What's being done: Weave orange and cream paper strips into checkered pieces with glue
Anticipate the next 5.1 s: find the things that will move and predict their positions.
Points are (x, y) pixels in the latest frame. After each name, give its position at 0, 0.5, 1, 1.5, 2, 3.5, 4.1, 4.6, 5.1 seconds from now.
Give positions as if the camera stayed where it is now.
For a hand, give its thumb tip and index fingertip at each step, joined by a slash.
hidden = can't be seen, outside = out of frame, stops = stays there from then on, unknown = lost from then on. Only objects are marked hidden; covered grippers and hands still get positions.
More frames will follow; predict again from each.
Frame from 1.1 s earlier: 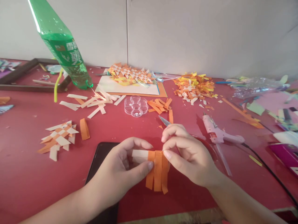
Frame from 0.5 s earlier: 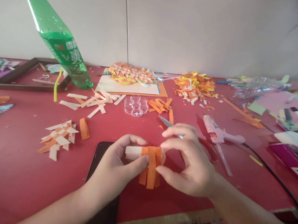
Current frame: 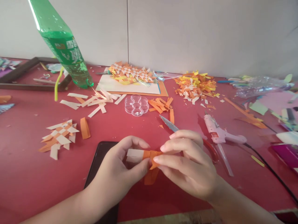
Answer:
orange and cream woven paper strips: (151, 159) (153, 162) (158, 167) (160, 154) (152, 149) (157, 152) (156, 146) (164, 148) (156, 139)
left hand: (154, 160)/(145, 152) (154, 166)/(148, 155) (160, 170)/(155, 159) (148, 157)/(153, 156) (146, 148)/(142, 149) (148, 149)/(145, 145) (142, 154)/(144, 136) (153, 155)/(153, 159) (153, 153)/(154, 158)
right hand: (164, 159)/(157, 159) (163, 161)/(159, 163) (170, 153)/(169, 155) (171, 151)/(167, 149) (172, 151)/(199, 123) (169, 148)/(187, 109) (159, 148)/(160, 139) (167, 153)/(168, 154) (188, 153)/(182, 141)

